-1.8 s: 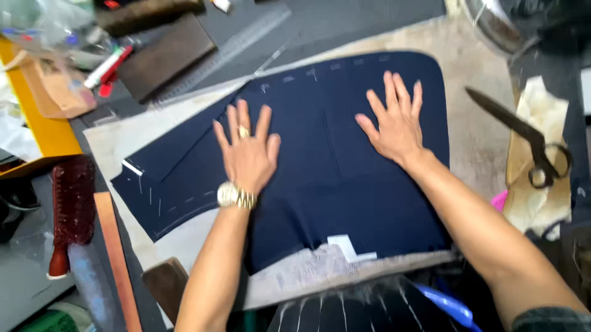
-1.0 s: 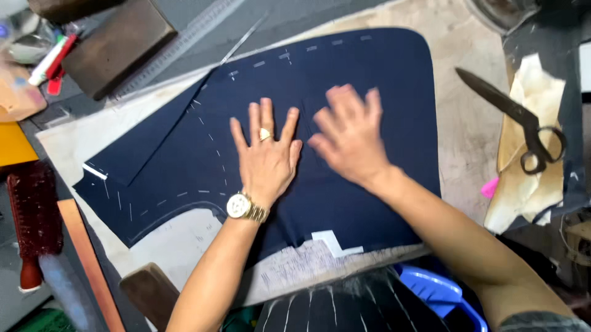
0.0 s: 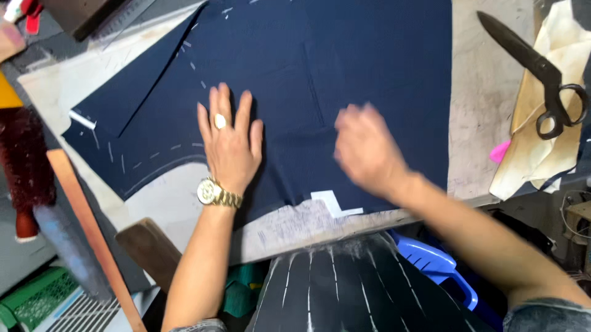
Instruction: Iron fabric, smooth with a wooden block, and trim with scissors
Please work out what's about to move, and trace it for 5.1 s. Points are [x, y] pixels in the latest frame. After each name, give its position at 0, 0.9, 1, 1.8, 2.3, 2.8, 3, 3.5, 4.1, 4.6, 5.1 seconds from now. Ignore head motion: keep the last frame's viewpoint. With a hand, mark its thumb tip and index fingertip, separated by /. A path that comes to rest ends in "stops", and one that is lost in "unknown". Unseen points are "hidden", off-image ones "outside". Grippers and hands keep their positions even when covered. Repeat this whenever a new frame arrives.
left hand: [259, 122]/[249, 93] [283, 215]/[275, 196] [278, 216]/[267, 197] [282, 220]/[272, 201] [288, 223]/[281, 206] [278, 220]/[264, 204] [279, 225]/[267, 208] [277, 225]/[268, 210] [276, 226]/[262, 210] [276, 228]/[263, 213] [183, 253]/[143, 253]
right hand: [336, 150]/[335, 130] [305, 207]/[302, 197] [307, 209]/[303, 198] [301, 237]/[294, 225] [302, 234]/[297, 221] [298, 211]/[296, 200] [299, 227]/[296, 218] [287, 233]/[276, 223] [293, 232]/[274, 217] [294, 233]/[276, 219] [296, 232]/[282, 219]

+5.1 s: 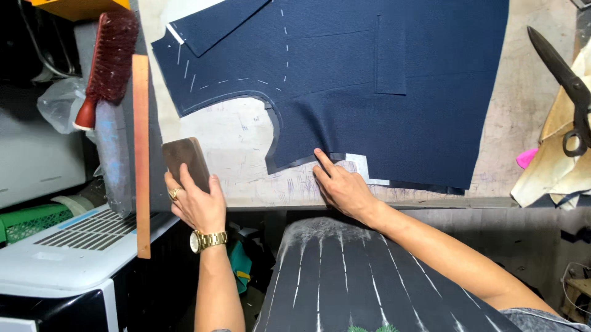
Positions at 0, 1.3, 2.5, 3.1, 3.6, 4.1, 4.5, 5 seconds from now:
large black tailor's scissors: [574, 88] [574, 88] [574, 88] [574, 88] [576, 91] [554, 101] [442, 154] [278, 234]
left hand: [216, 178]/[184, 165] [293, 170]/[292, 156] [291, 163]/[292, 156] [293, 165]/[296, 154] [261, 174]/[263, 164] [249, 184]/[249, 174] [214, 164]/[217, 154] [251, 173]/[255, 180]
right hand: [325, 184]/[316, 168] [324, 184]/[317, 168] [327, 174]/[325, 165] [339, 184]/[338, 177] [569, 142]/[571, 131] [560, 135]/[563, 160] [434, 204]/[431, 189] [286, 270]/[284, 281]

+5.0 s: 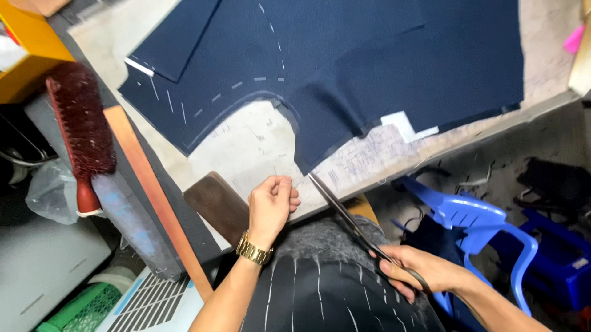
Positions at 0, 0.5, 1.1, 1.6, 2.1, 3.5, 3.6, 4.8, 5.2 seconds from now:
large black tailor's scissors: [358, 233] [348, 209] [345, 199] [358, 224] [319, 232] [309, 211] [309, 212] [315, 200] [320, 194]
left hand: [288, 179]/[294, 185] [302, 173]/[305, 177] [303, 172]/[306, 179] [316, 231]/[314, 234] [286, 160]/[288, 172] [293, 157]/[293, 166] stops
right hand: [377, 264]/[376, 275] [355, 255]/[351, 259] [353, 249]/[362, 256] [370, 272]/[361, 266] [312, 276]/[303, 272] [282, 255]/[283, 262] [282, 254]/[282, 261] [298, 251]/[295, 246] [304, 247]/[303, 249]

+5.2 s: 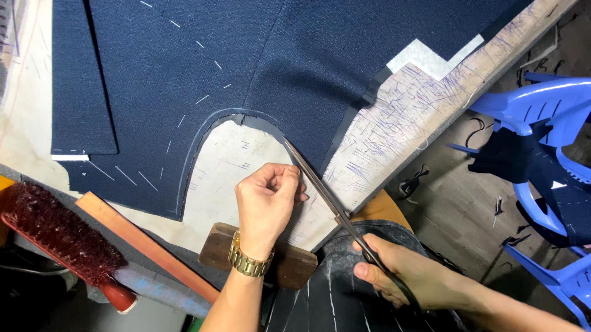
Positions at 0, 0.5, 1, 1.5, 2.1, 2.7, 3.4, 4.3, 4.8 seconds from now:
large black tailor's scissors: [343, 219] [349, 209] [353, 192] [359, 183] [359, 164] [358, 161] [352, 147] [361, 123] [361, 117]
left hand: [292, 169]/[299, 179] [289, 172]/[299, 179] [288, 172]/[300, 180] [288, 171]/[297, 182] [288, 170]/[288, 189] [260, 130]/[270, 134] [257, 129]/[270, 136] [257, 131]/[268, 137] [255, 136]/[267, 143]
right hand: [355, 268]/[355, 265] [363, 258]/[371, 256] [373, 240]/[377, 240] [384, 227]/[385, 227] [391, 204]/[385, 204] [390, 199]/[387, 199] [388, 181]/[388, 185] [395, 146]/[423, 142] [408, 138]/[435, 135]

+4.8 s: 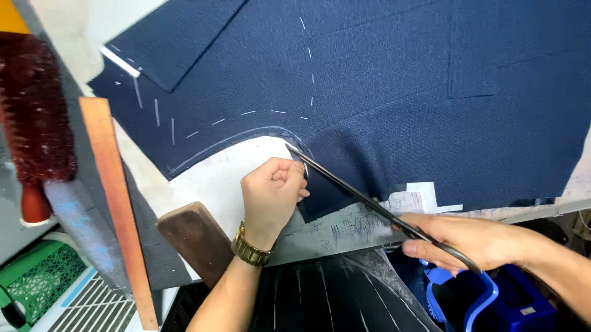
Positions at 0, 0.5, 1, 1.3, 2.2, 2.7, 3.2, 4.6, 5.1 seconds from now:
navy jacket front panel: [360, 92] [360, 92] [360, 92] [360, 92] [383, 65] [366, 67] [374, 50] [370, 28] [370, 28]
large black tailor's scissors: [383, 212] [422, 240] outside outside hidden hidden hidden hidden hidden
left hand: [296, 165]/[301, 176] [288, 136]/[281, 133] [313, 223]/[315, 212] [248, 246]/[243, 233] [164, 44]/[145, 4] [169, 34]/[150, 37] [192, 76]/[178, 53] [358, 143]/[376, 129] [396, 139]/[428, 130]
right hand: [403, 249]/[416, 255] [435, 280]/[408, 265] [427, 331]/[424, 326] [485, 314]/[482, 308] outside outside unknown

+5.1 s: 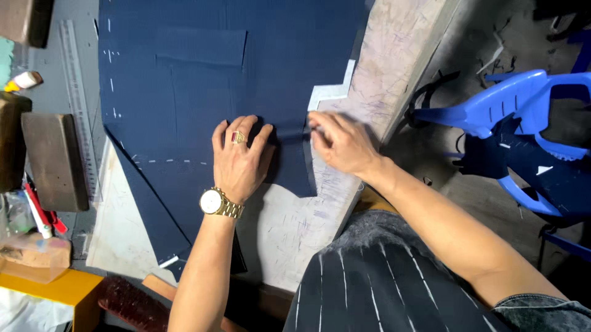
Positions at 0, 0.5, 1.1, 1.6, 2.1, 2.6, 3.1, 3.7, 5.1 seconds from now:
left hand: [270, 145]/[270, 128] [273, 182]/[282, 176] [299, 193]/[303, 182] [243, 180]/[257, 169] [259, 177]/[268, 170] [263, 183]/[272, 174] [281, 178]/[282, 172] [279, 178]/[284, 172] [276, 181]/[283, 174]
right hand: [311, 135]/[304, 117] [313, 155]/[311, 150] [327, 155]/[321, 154] [313, 161]/[302, 146] [319, 157]/[308, 143] [319, 153]/[311, 138] [318, 139]/[309, 130] [322, 130]/[313, 127] unknown

